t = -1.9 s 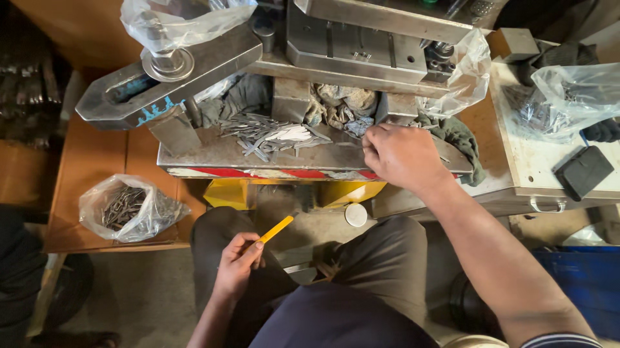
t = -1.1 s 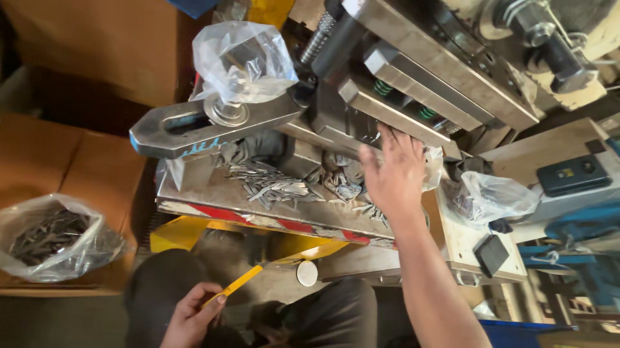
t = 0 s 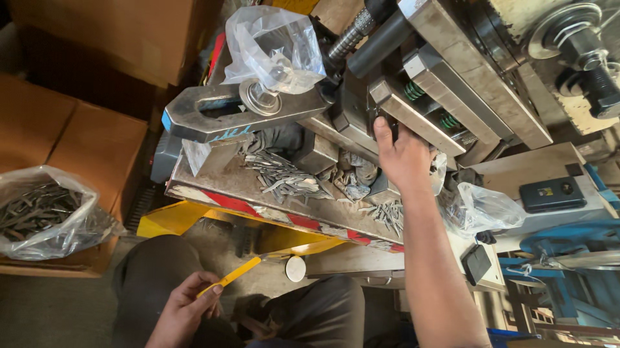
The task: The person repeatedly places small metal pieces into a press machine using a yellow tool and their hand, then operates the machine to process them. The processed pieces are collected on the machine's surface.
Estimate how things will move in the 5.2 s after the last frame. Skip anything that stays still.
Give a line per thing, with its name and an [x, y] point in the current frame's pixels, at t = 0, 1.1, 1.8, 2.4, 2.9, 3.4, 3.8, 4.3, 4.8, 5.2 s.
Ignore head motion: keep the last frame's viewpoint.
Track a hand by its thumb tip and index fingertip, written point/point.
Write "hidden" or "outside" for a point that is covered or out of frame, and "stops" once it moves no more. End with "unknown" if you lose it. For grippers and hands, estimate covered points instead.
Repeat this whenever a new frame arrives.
left hand: [218, 289]/[220, 285] [219, 293]/[221, 289] [218, 291]/[221, 288] [218, 291]/[221, 288] [218, 291]/[221, 286] [216, 288]/[218, 285] [217, 287]/[219, 282] [222, 285]/[222, 279] [212, 279]/[215, 272] [204, 282]/[210, 273]
right hand: [379, 123]/[397, 111] [382, 120]/[399, 114] [378, 118]/[394, 110] [385, 128]/[397, 115] [359, 154]/[407, 122] [368, 152]/[415, 120] [368, 153]/[410, 121] [379, 169]/[417, 134] [370, 216]/[367, 212] [370, 225]/[368, 224]

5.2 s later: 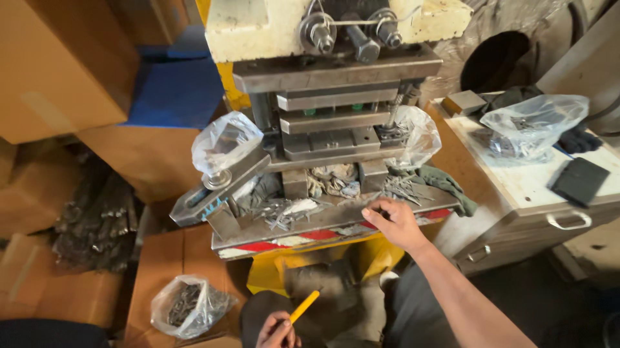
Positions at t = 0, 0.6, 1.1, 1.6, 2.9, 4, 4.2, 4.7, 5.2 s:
yellow flat stick tool: [302, 307] [305, 310] [302, 276] [326, 153] [320, 144] [323, 140] [326, 140] [326, 174] [297, 317]
left hand: [289, 320]/[289, 312] [290, 323]/[290, 316] [283, 294]/[286, 286] [317, 168]/[315, 164] [309, 147]/[308, 146] [320, 144]/[321, 142] [322, 145]/[322, 141] [313, 199]/[314, 192] [285, 325]/[285, 314]
right hand: [367, 213]/[370, 213] [371, 215]/[376, 216] [374, 220]/[378, 221] [374, 222]/[380, 224] [373, 222]/[379, 221] [368, 222]/[374, 222] [367, 223]/[373, 222] [379, 207]/[381, 199] [348, 173]/[358, 129]

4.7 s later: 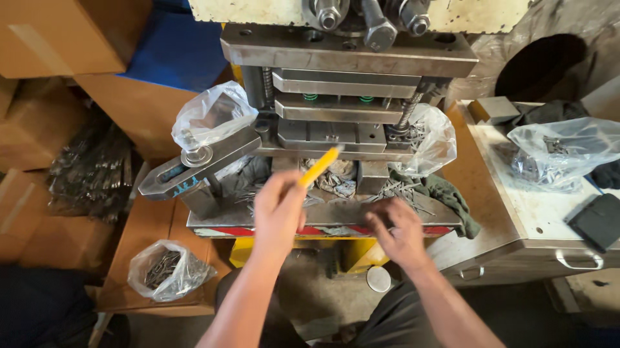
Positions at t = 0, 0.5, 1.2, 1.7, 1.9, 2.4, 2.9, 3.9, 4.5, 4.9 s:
yellow flat stick tool: [319, 168] [274, 301] [279, 301] [276, 300] [276, 294] [282, 295] [280, 297] [276, 294] stops
small thin metal strip: hidden hidden hidden [370, 141] [456, 123] hidden hidden hidden hidden hidden
left hand: [299, 193]/[303, 186] [261, 306]/[263, 296] [263, 312]/[265, 301] [263, 302]/[260, 287] [267, 298]/[269, 283] [268, 303]/[271, 293] [263, 311]/[266, 300] [259, 308]/[262, 302] [258, 306]/[262, 300] [254, 306]/[258, 300]
right hand: [369, 214]/[374, 206] [342, 171]/[362, 125] [337, 165]/[356, 131] [393, 150]/[393, 151] [459, 135]/[464, 131] [365, 169]/[366, 150] [360, 150]/[354, 144] [323, 144]/[345, 107] [321, 132]/[355, 104] [320, 135]/[350, 112]

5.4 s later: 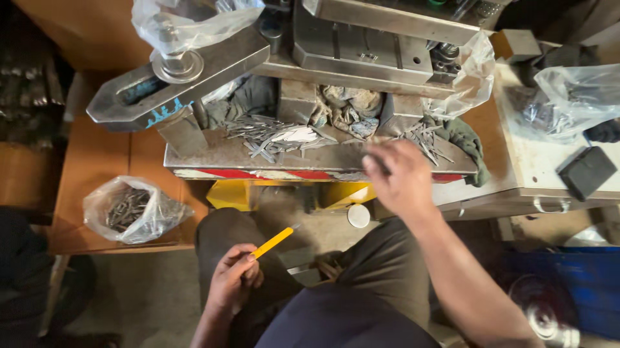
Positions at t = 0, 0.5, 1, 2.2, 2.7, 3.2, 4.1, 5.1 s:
yellow flat stick tool: [271, 244] [276, 243] [272, 243] [268, 239] [270, 239] [269, 239] [270, 241] [260, 206]
left hand: [250, 258]/[253, 249] [255, 257]/[259, 250] [252, 256]/[256, 248] [248, 254]/[251, 248] [251, 253]/[255, 248] [251, 256]/[253, 250] [250, 256]/[254, 250] [232, 230]/[239, 217]
right hand: [365, 156]/[368, 139] [343, 177]/[354, 156] [376, 170]/[372, 165] [340, 32]/outside [342, 38]/outside [340, 61]/[386, 4] [350, 69]/[400, 6] [325, 86]/[351, 13]

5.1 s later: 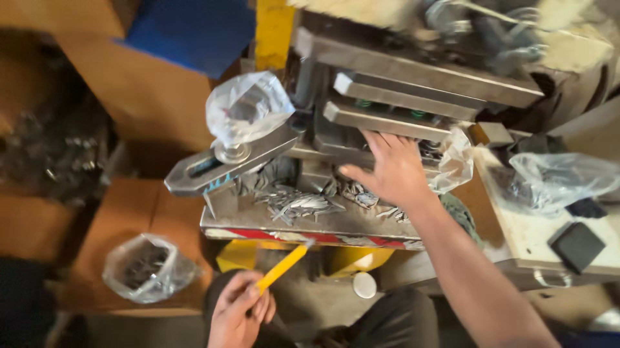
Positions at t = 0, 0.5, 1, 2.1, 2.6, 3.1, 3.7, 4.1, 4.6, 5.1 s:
yellow flat stick tool: [281, 268] [337, 136] [327, 146] [338, 149] [338, 152] [281, 287] [282, 303] [280, 303] [280, 311] [280, 308]
left hand: [254, 289]/[261, 277] [322, 140]/[324, 134] [309, 161]/[310, 155] [320, 158]/[320, 153] [321, 168]/[322, 162] [259, 303]/[262, 296] [265, 316]/[266, 312] [261, 320]/[261, 315] stops
right hand: [342, 173]/[361, 127] [345, 166]/[357, 119] [348, 166]/[355, 117] [340, 169]/[362, 121] [344, 170]/[356, 127] [342, 172]/[350, 128] [279, 137]/[281, 132] [301, 163]/[299, 148] [342, 170]/[359, 127] [368, 161]/[365, 152]

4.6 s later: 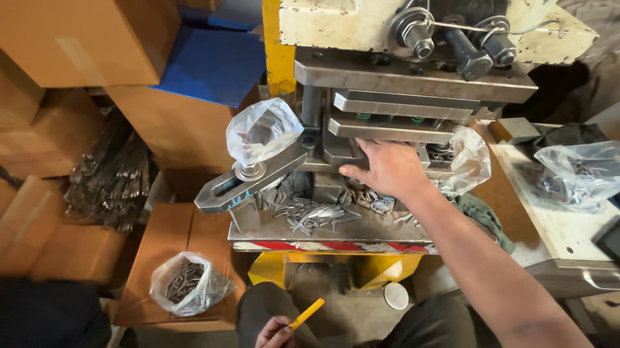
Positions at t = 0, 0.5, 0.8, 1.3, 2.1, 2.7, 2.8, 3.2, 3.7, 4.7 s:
yellow flat stick tool: [305, 315] [305, 312] [304, 312] [303, 309] [302, 307] [305, 311] [306, 310] [307, 309] [305, 313] [313, 296]
left hand: [291, 325]/[292, 318] [287, 326]/[288, 320] [287, 327]/[289, 321] [285, 324]/[286, 319] [284, 325]/[284, 320] [287, 325]/[289, 319] [287, 325]/[290, 319] [289, 324]/[292, 318] [288, 325]/[292, 320] [296, 308]/[298, 306]
right hand: [344, 171]/[356, 130] [367, 160]/[362, 152] [354, 154]/[354, 150] [335, 176]/[337, 139] [333, 171]/[344, 117] [354, 210]/[353, 205] [353, 213]/[353, 209] [349, 215]/[353, 213] [357, 209]/[361, 206] [339, 158]/[355, 123]

